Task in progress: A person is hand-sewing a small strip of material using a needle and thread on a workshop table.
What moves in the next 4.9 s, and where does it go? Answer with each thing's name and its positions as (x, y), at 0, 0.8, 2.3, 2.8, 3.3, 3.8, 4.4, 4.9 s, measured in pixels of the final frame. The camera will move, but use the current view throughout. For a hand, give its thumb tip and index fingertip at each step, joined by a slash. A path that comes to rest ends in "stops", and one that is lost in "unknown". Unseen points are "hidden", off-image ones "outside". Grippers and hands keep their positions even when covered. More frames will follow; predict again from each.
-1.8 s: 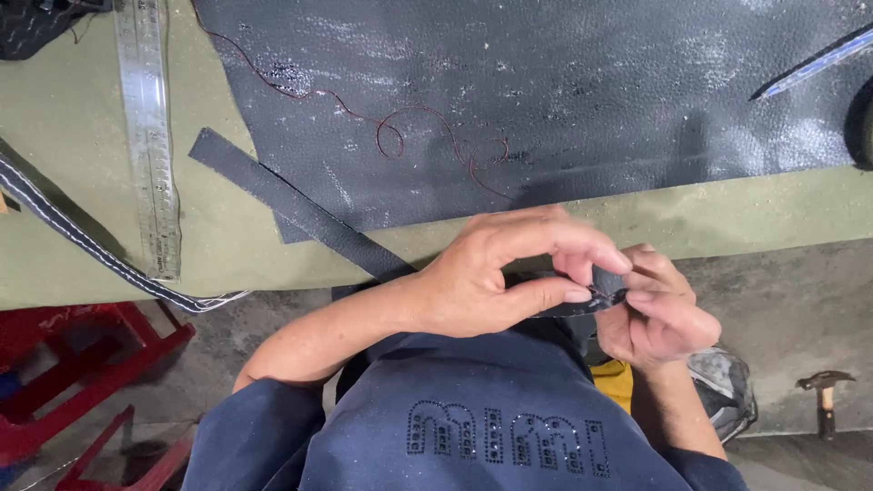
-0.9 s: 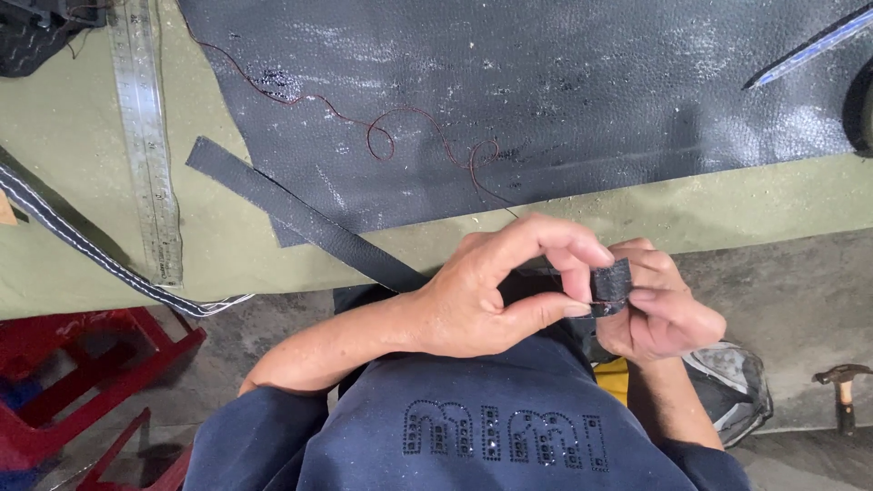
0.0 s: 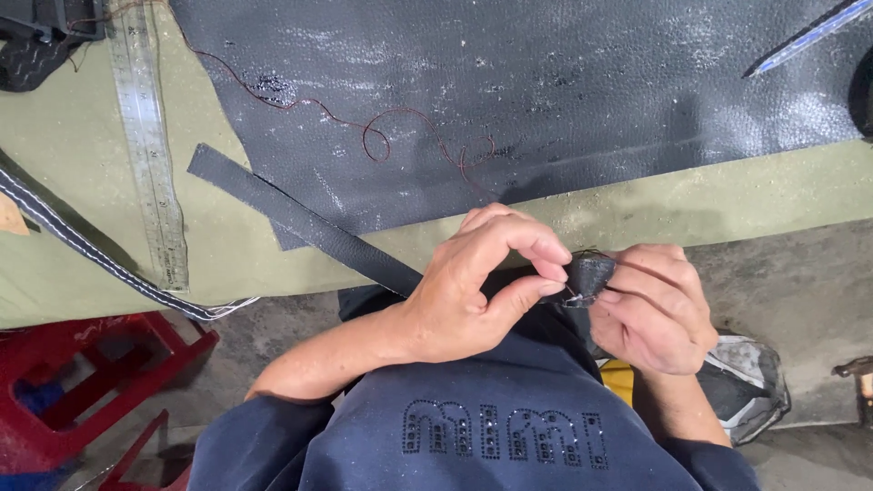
dark leather strip with pale blue backing: (588, 276) (590, 279) (544, 223) (539, 225) (539, 209) (548, 219) (546, 230) (544, 259)
wooden-handled sewing awl: (573, 292) (578, 295) (567, 239) (563, 242) (557, 322) (563, 260) (558, 269) (551, 254)
dark red thread: (409, 112) (415, 111) (395, 116) stops
left hand: (558, 281)/(558, 259) (552, 281)/(563, 263) (549, 252)/(538, 216) (536, 240)/(538, 202) (487, 208)/(528, 210) (511, 229)/(516, 231) (535, 257)/(527, 255) (525, 253)/(528, 252)
right hand: (591, 289)/(605, 296) (608, 294)/(615, 292) (579, 247)/(575, 231) (572, 248)/(562, 233) (558, 256)/(552, 240) (573, 269)/(557, 247) (565, 277)/(587, 214) (559, 270)/(551, 247)

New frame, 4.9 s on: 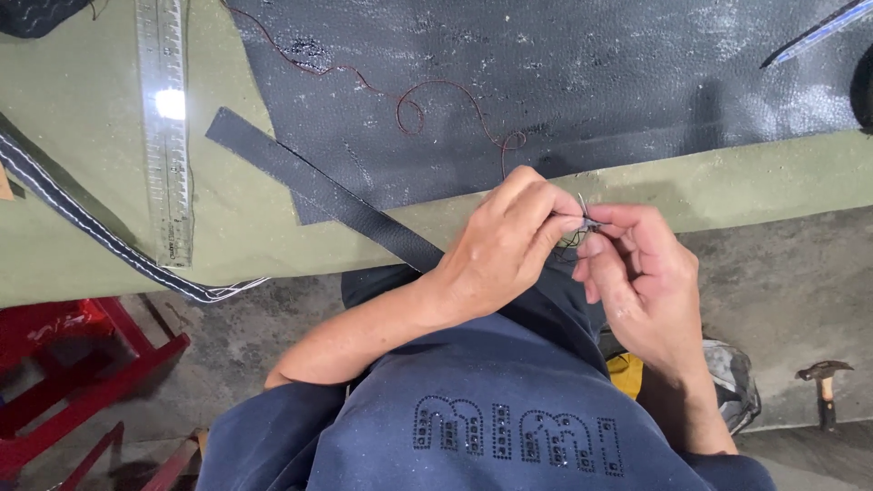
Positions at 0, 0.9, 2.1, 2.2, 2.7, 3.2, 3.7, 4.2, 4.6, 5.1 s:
dark leather strip with pale blue backing: (584, 226) (557, 199) (543, 209) (542, 210) (565, 222) (576, 223) (531, 228) (572, 225) (541, 234) (537, 237)
wooden-handled sewing awl: (587, 225) (598, 243) (589, 235) (589, 232) hidden hidden hidden hidden (579, 230) (576, 240)
dark red thread: (443, 83) (441, 82) (444, 78) (446, 80) (447, 78) (422, 94) (416, 114) (430, 140) (440, 151) (455, 129)
left hand: (570, 216)/(571, 218) (543, 177)/(533, 191) (572, 213)/(569, 209) (570, 220)/(556, 209) (548, 216)/(545, 214) (528, 253)/(561, 295) (573, 221)/(606, 198) (564, 236)/(575, 111) (581, 259)/(552, 115) (559, 244)/(531, 90)
right hand: (595, 240)/(587, 218) (605, 257)/(607, 211) (594, 246)/(587, 210) (592, 244)/(588, 212) (585, 248)/(590, 227) (589, 254)/(594, 234) (593, 251)/(600, 231) (584, 258)/(590, 236) (591, 259)/(594, 235) (580, 271)/(582, 247)

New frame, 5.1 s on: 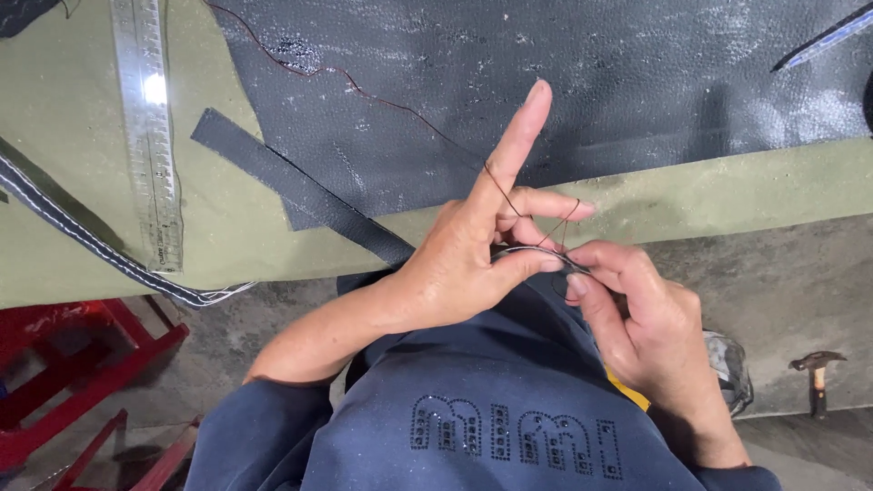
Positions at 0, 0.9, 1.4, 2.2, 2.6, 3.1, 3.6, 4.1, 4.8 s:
dark leather strip with pale blue backing: (535, 251) (528, 197) (565, 229) (565, 235) (564, 234) (567, 216) (621, 272) (625, 289) (610, 283)
wooden-handled sewing awl: (575, 252) (571, 270) (573, 252) (576, 256) (572, 253) hidden hidden hidden hidden
dark red thread: (450, 142) (431, 123) (436, 153) (449, 153) (464, 160) (454, 178) (457, 211) (452, 214) (458, 218)
left hand: (557, 261)/(530, 103) (522, 191)/(486, 72) (541, 230)/(512, 90) (551, 235)/(542, 96) (550, 222)/(592, 141) (601, 295)/(608, 222) (541, 413)/(596, 294) (579, 356)/(614, 283) (601, 379)/(629, 404)
right hand: (578, 284)/(581, 258) (584, 290)/(581, 242) (576, 267)/(592, 212) (581, 269)/(584, 215) (579, 265)/(584, 196) (582, 268)/(602, 223) (613, 290)/(647, 263) (607, 296)/(635, 289) (618, 303)/(638, 297)

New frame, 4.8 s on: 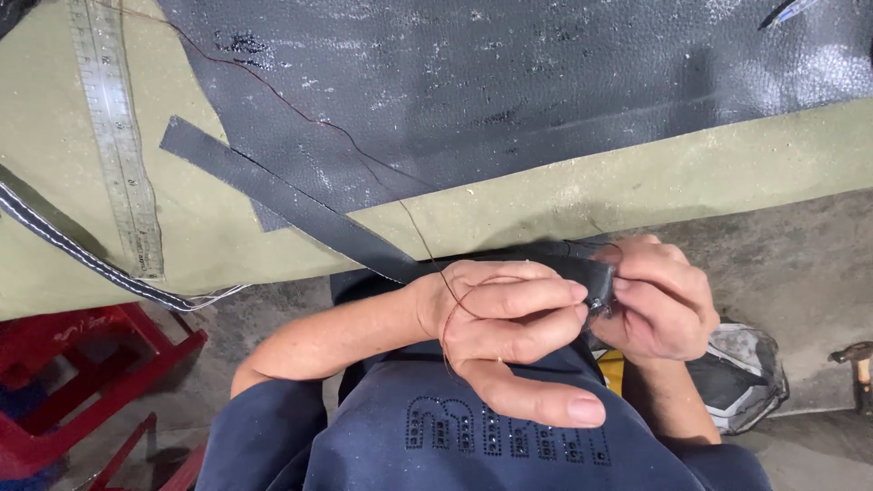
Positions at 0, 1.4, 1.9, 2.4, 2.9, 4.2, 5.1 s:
dark leather strip with pale blue backing: (580, 273) (559, 263) (560, 261) (557, 252) (562, 260) (579, 241) (561, 251)
wooden-handled sewing awl: hidden (634, 344) (634, 346) (640, 351) (634, 357) (611, 333) (580, 230)
dark red thread: (406, 210) (423, 174) (426, 172) (428, 173) (429, 173) (434, 175) (453, 180)
left hand: (566, 377)/(587, 404) (551, 254)/(554, 133) (547, 250)/(557, 131) (541, 243)/(550, 128) (543, 251)/(559, 137) (569, 243)/(565, 156) (589, 276)/(582, 159)
right hand: (594, 294)/(617, 287) (598, 289)/(578, 251) (596, 288)/(579, 250) (604, 299)/(588, 228) (593, 294)/(566, 247) (580, 261)/(582, 245) (585, 258)/(592, 238)

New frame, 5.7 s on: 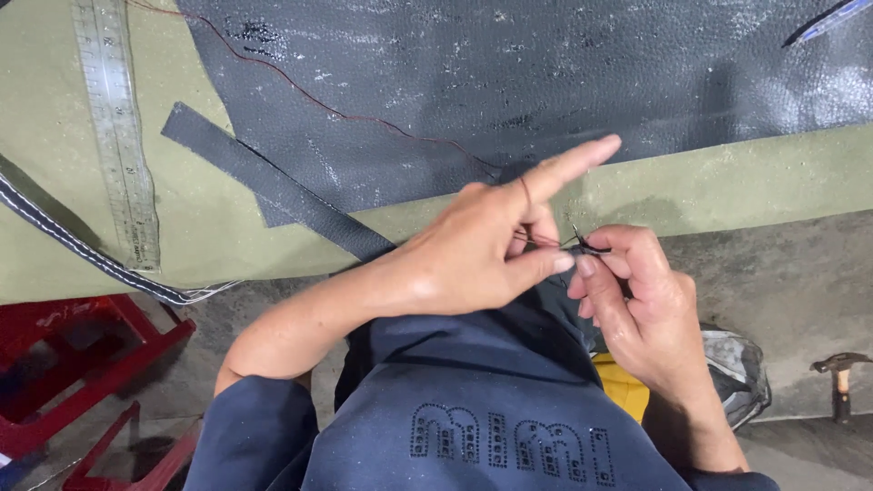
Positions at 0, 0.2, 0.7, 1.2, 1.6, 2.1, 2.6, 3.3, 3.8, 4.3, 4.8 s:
dark leather strip with pale blue backing: (576, 254) (569, 253) (558, 259) (563, 279) (569, 283) (565, 283) (562, 258) (553, 245) (559, 252) (571, 266) (564, 271)
wooden-handled sewing awl: (580, 240) (580, 248) (587, 247) (611, 329) (611, 332) (640, 358) (611, 324) (607, 318) (607, 289) (596, 285) (597, 283)
dark red thread: (457, 147) (463, 146) (483, 200) (467, 181) (464, 180) (466, 180) (463, 173) (456, 167) (454, 174) (483, 195) (469, 169)
left hand: (559, 262)/(610, 134) (574, 227)/(586, 122) (584, 276)/(571, 129) (579, 289)/(559, 111) (573, 281)/(537, 100) (569, 284)/(580, 133) (556, 267)/(549, 112) (570, 252)/(539, 105) (570, 261)/(574, 141) (577, 261)/(574, 126) (571, 246)/(583, 139)
right hand: (585, 266)/(594, 251) (583, 270)/(589, 249) (597, 271)/(598, 253) (601, 300)/(588, 276) (601, 304)/(585, 272) (604, 311)/(578, 281) (601, 294)/(593, 240) (604, 301)/(614, 227) (612, 309)/(619, 248) (603, 303)/(617, 275) (604, 302)/(618, 277)

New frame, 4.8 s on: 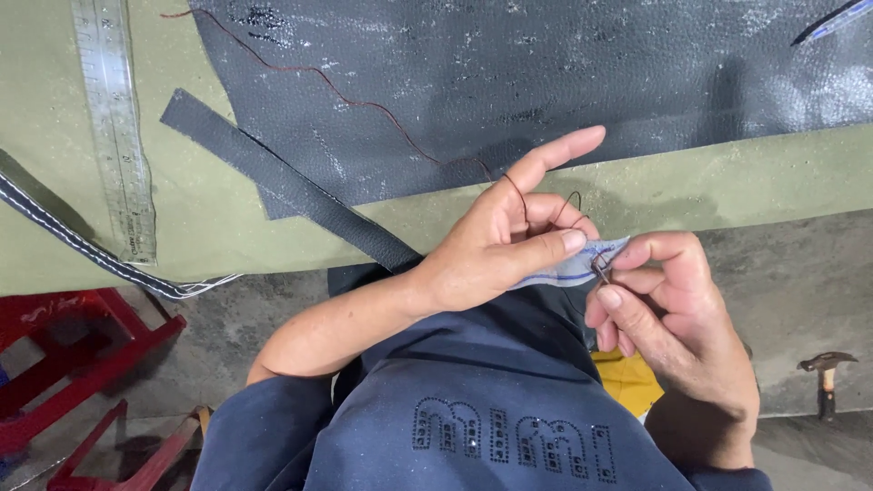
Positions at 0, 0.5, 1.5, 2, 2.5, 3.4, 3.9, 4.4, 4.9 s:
dark leather strip with pale blue backing: (573, 266) (586, 260) (598, 243) (599, 243) (590, 238) (594, 252) (594, 252) (597, 248) (614, 251)
wooden-handled sewing awl: (604, 278) (609, 270) (609, 268) (620, 259) (617, 249) (612, 263) (608, 263) (645, 278) (646, 305)
left hand: (583, 239)/(595, 133) (590, 242)/(598, 138) (595, 235)/(609, 145) (595, 234)/(600, 146) (621, 262)/(610, 140) (592, 248)/(614, 161) (595, 248)/(617, 160) (590, 244)/(618, 155) (606, 253)/(648, 164)
right hand: (612, 297)/(626, 273) (615, 289)/(628, 269) (612, 288)/(623, 267) (617, 275)/(636, 251) (613, 269)/(637, 249) (618, 275)/(618, 266) (609, 279)/(606, 263) (650, 269)/(655, 264) (654, 290)/(652, 292)

